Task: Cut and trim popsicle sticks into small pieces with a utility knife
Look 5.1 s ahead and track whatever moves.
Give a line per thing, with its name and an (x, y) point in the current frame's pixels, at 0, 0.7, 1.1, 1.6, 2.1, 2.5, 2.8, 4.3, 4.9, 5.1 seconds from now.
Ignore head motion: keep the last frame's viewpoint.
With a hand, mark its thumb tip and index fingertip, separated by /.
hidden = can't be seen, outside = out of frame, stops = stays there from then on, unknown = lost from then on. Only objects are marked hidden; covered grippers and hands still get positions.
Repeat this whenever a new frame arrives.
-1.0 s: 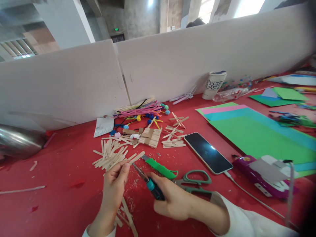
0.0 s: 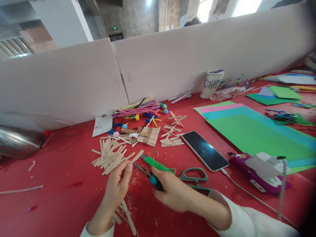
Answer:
teal-handled pliers: (152, 178) (153, 178) (153, 180) (152, 175) (151, 181) (153, 178) (152, 181) (153, 189) (151, 198) (150, 199)
wooden popsicle stick: (136, 157) (135, 158) (135, 158) (135, 158) (130, 158) (129, 155) (130, 155) (127, 173) (126, 177) (126, 176)
left hand: (133, 164)/(129, 176) (132, 164)/(128, 178) (132, 163)/(126, 177) (133, 163)/(126, 177) (128, 160)/(126, 172) (127, 161)/(131, 163) (128, 161)/(129, 162) (122, 164)/(127, 168) (124, 166)/(125, 164) (125, 166)/(127, 164)
right hand: (157, 192)/(153, 184) (159, 190)/(152, 181) (158, 196)/(152, 189) (160, 186)/(153, 176) (156, 201)/(145, 190) (156, 195)/(147, 183) (156, 200)/(146, 185) (163, 209)/(152, 199) (162, 217)/(144, 215) (162, 218)/(144, 215)

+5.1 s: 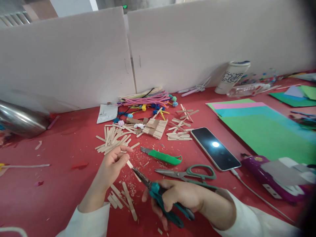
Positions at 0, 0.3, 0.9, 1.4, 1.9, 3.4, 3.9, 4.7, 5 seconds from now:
wooden popsicle stick: (130, 165) (131, 165) (134, 157) (134, 161) stops
left hand: (130, 155)/(132, 153) (132, 156)/(133, 155) (132, 151)/(129, 163) (131, 151)/(125, 164) (129, 152)/(122, 164) (133, 152)/(125, 163) stops
right hand: (167, 210)/(147, 205) (167, 211)/(147, 206) (163, 203)/(157, 196) (164, 209)/(148, 200) (163, 209)/(146, 200) (159, 214)/(145, 201) stops

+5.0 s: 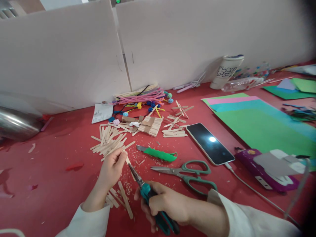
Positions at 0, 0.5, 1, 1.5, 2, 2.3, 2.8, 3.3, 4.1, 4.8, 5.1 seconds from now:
teal-handled pliers: (145, 190) (145, 189) (146, 189) (146, 189) (146, 191) (148, 193) (148, 197) (149, 182) (148, 190) (151, 204) (151, 204)
wooden popsicle stick: (128, 162) (128, 161) (128, 162) (129, 162) (130, 166) (130, 171) (128, 176) (126, 166) (132, 172) (139, 166) (135, 178)
left hand: (126, 151)/(119, 163) (125, 151)/(119, 163) (126, 151)/(119, 163) (127, 152)/(120, 162) (127, 153)/(120, 163) (130, 155)/(122, 165) (130, 161)/(121, 169) (122, 150)/(118, 160) (134, 152)/(130, 160) (139, 157)/(137, 162) (132, 165)/(128, 167)
right hand: (153, 211)/(138, 199) (153, 212)/(138, 199) (154, 210)/(140, 197) (153, 210)/(139, 199) (154, 211)/(142, 203) (155, 214)/(141, 207) (157, 216)/(145, 214) (155, 194)/(151, 182) (135, 186)/(144, 182) (147, 176)/(151, 182) (142, 186)/(146, 191)

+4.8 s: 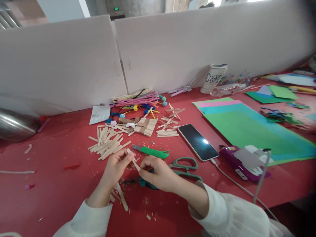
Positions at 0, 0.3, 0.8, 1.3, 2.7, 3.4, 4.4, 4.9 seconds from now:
teal-handled pliers: (143, 182) (143, 182) (143, 182) (143, 182) (143, 182) (143, 182) (151, 165) (171, 150)
wooden popsicle stick: (134, 161) (130, 172) (118, 190) (115, 189) (117, 192) (130, 174) (122, 150) (126, 168)
left hand: (134, 153)/(132, 159) (128, 160)/(124, 163) (118, 152)/(113, 159) (118, 151)/(113, 159) (120, 150)/(116, 157) (128, 170)/(126, 177) (122, 150)/(115, 160) (127, 172)/(120, 176)
right hand: (141, 171)/(145, 176) (137, 180)/(141, 184) (117, 210)/(122, 198) (123, 196)/(127, 195) (121, 202)/(126, 197) (136, 174)/(138, 178) (154, 168)/(153, 161) (171, 150)/(170, 147)

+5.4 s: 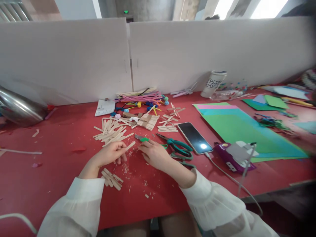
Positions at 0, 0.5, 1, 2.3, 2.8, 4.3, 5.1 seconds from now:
wooden popsicle stick: (129, 147) (129, 141) (135, 156) (141, 164) (142, 165) stops
green utility knife: (144, 140) (145, 148) (155, 153) (170, 134) (157, 137) (146, 149) (137, 163)
left hand: (130, 150)/(125, 154) (133, 143)/(129, 145) (141, 157)/(135, 155) (142, 169)/(143, 152) (142, 171)/(142, 152) (140, 178)/(147, 158) (138, 176)/(146, 158)
right hand: (143, 153)/(139, 151) (139, 153)/(139, 150) (164, 153)/(162, 151) (171, 130)/(169, 125) (163, 136)/(163, 134) (147, 165)/(143, 163) (147, 173)/(142, 176)

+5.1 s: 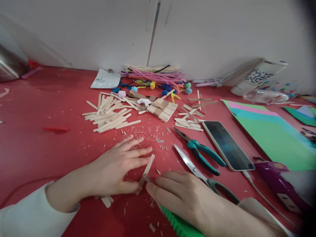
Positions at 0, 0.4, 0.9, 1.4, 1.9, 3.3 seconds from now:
green utility knife: (175, 221) (168, 226) (148, 186) (148, 187) (154, 201) (167, 219)
left hand: (139, 186)/(154, 160) (136, 186)/(156, 166) (128, 173)/(150, 160) (133, 181)/(155, 170) (135, 182)/(154, 172) (132, 183)/(153, 173)
right hand: (160, 197)/(147, 193) (158, 204)/(145, 197) (155, 208)/(143, 201) (154, 207)/(142, 198) (154, 208)/(141, 202) (155, 198)/(144, 197)

